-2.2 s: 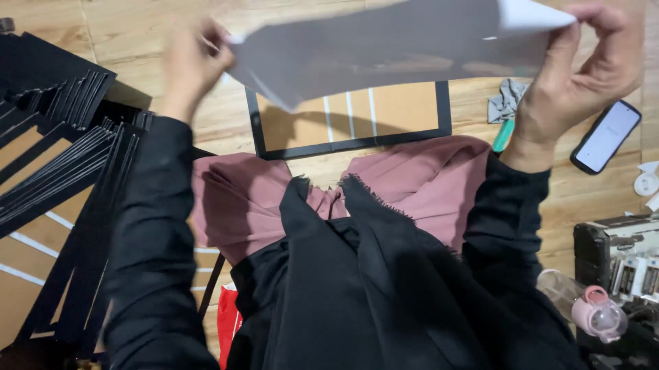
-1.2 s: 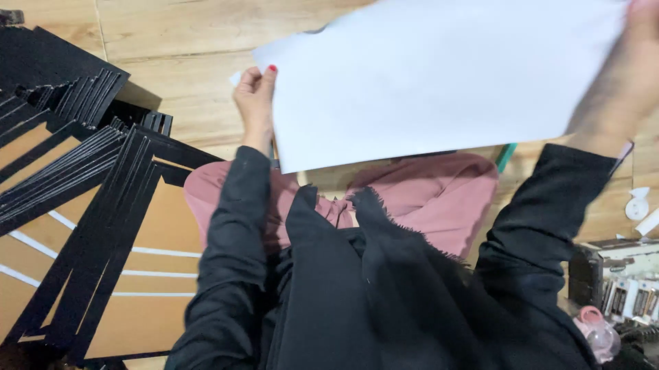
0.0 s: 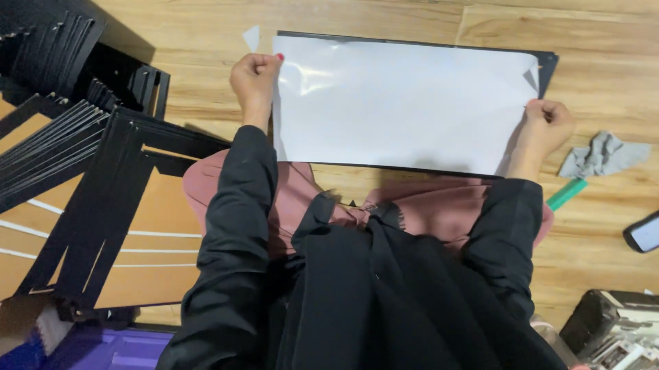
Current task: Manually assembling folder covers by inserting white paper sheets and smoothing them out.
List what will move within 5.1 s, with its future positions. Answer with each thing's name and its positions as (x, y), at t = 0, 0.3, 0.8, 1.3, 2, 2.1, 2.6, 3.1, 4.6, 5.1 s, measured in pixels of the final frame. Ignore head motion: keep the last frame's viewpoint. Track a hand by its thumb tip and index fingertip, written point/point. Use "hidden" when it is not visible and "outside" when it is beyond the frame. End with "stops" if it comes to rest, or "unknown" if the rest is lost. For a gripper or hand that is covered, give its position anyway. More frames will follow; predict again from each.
left hand: (276, 57)/(273, 67) (287, 55)/(280, 68) (289, 55)/(282, 64) (288, 54)/(281, 64) (289, 58)/(282, 66) (290, 57)/(284, 67) (292, 57)/(283, 68) (288, 57)/(281, 68) (392, 91)/(394, 60) (315, 75)/(285, 50)
right hand: (532, 102)/(534, 104) (540, 106)/(546, 113) (534, 82)/(562, 93) (544, 77)/(547, 85) (538, 80)/(547, 83) (541, 80)/(546, 85) (541, 80)/(549, 87) (541, 82)/(547, 89) (425, 67)/(447, 45) (526, 100)/(569, 99)

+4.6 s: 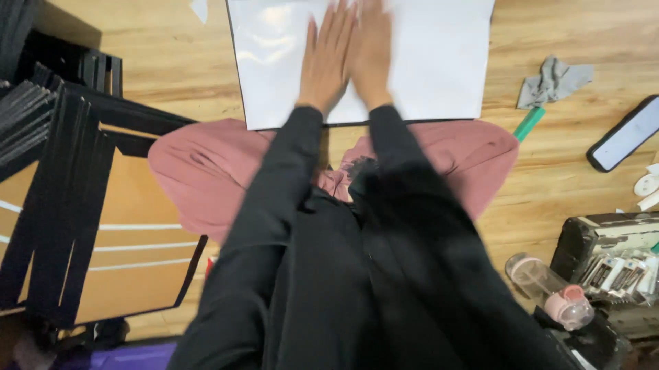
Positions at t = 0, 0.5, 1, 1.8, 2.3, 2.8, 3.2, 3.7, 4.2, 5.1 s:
white paper sheet: (360, 57) (363, 59) (360, 60) (365, 17) (363, 21) (366, 23) (365, 13) (362, 22) (362, 26) (368, 23)
black-edged brown folder cover: (360, 57) (360, 57) (360, 59) (365, 13) (363, 18) stops
grey cloth: (554, 81) (554, 81) (554, 81) (554, 81) (554, 81) (554, 81) (554, 81) (554, 81) (554, 81) (441, 22)
left hand: (343, 46)/(339, 13) (266, 41)/(230, 17) (304, 31)/outside (280, 27)/(236, 9) (282, 44)/(253, 17) (320, 19)/outside (328, 11)/outside (266, 26)/outside (356, 17)/outside (253, 23)/outside
right hand: (373, 25)/outside (471, 42)/(509, 33) (458, 23)/outside (466, 4)/(492, 10) (461, 37)/(497, 23) (325, 38)/outside (339, 112)/(345, 79) (443, 31)/(480, 7) (355, 0)/outside (439, 43)/(444, 28)

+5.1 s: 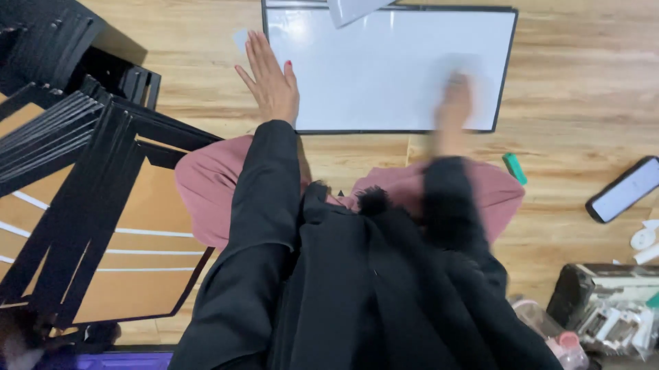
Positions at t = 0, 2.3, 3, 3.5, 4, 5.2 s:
white paper sheet: (389, 70) (397, 67) (397, 75) (396, 75) (391, 71) (376, 76)
grey cloth: (455, 74) hidden (464, 120) (478, 121) (382, 28) (288, 36)
left hand: (287, 60)/(263, 33) (312, 74)/(312, 41) (313, 76)/(314, 44) (312, 73)/(308, 38) (351, 77)/(346, 42) (366, 149)/(354, 113)

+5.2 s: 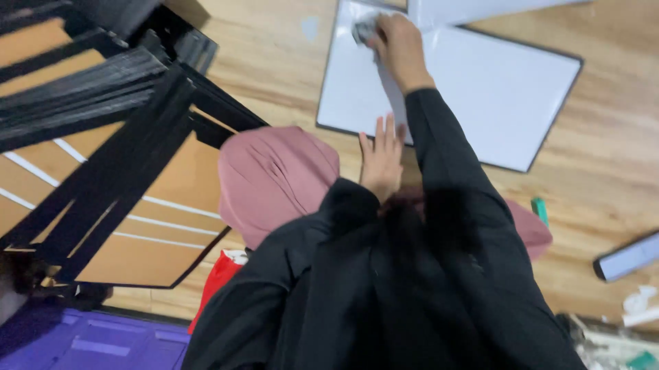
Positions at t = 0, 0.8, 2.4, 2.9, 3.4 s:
white paper sheet: (443, 90) (443, 90) (454, 101) stops
black-edged brown folder cover: (443, 90) (443, 89) (454, 101) stops
grey cloth: (367, 30) (352, 26) (522, 121) stops
black-edged brown folder cover: (165, 211) (165, 211) (96, 213) (80, 124) (406, 73)
left hand: (404, 158)/(402, 120) (396, 156)/(398, 128) outside unknown
right hand: (371, 41)/(383, 39) (361, 39)/(367, 40) (253, 143)/(255, 107) (290, 100)/(311, 37) (507, 141)/(512, 145)

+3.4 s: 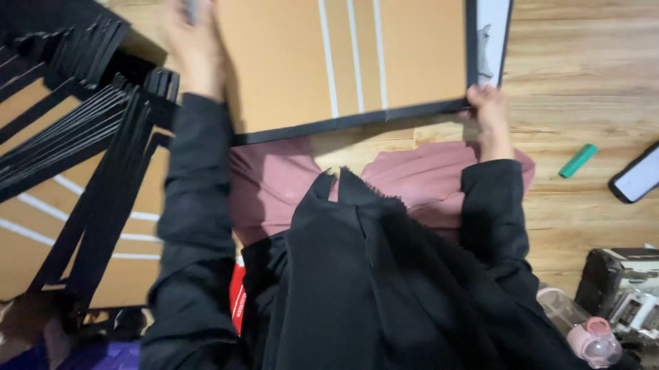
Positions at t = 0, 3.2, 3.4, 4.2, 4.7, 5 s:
black-edged brown folder cover: (348, 51) (382, 66) stops
white paper sheet: hidden outside (471, 52) (404, 72) (382, 71) (381, 68)
left hand: outside outside (306, 29)/(296, 49) (257, 5)/(247, 14) (275, 45)/(265, 58) (277, 43)/(266, 55)

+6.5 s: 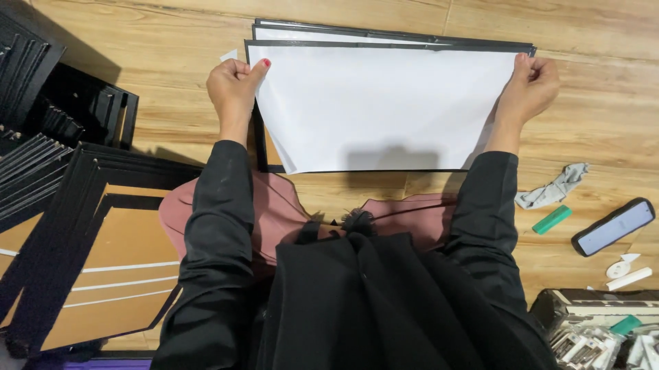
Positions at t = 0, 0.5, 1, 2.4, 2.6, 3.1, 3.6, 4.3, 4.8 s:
white paper sheet: (381, 109) (383, 109) (383, 108) (394, 105) (384, 98) (383, 96) (385, 101) stops
left hand: (266, 62)/(251, 80) (266, 63)/(249, 80) (258, 63)/(246, 78) (275, 103)/(254, 111) (268, 108)/(256, 115) (261, 105)/(254, 113) (269, 106)/(251, 117) (263, 138)/(242, 112) (347, 103)/(332, 68)
right hand: (524, 57)/(524, 70) (518, 57)/(528, 73) (525, 76)/(524, 106) (504, 124)/(505, 132) (495, 129)/(501, 130) (492, 125)/(497, 127) (489, 130)/(498, 142) (490, 135)/(502, 136) (427, 103)/(453, 82)

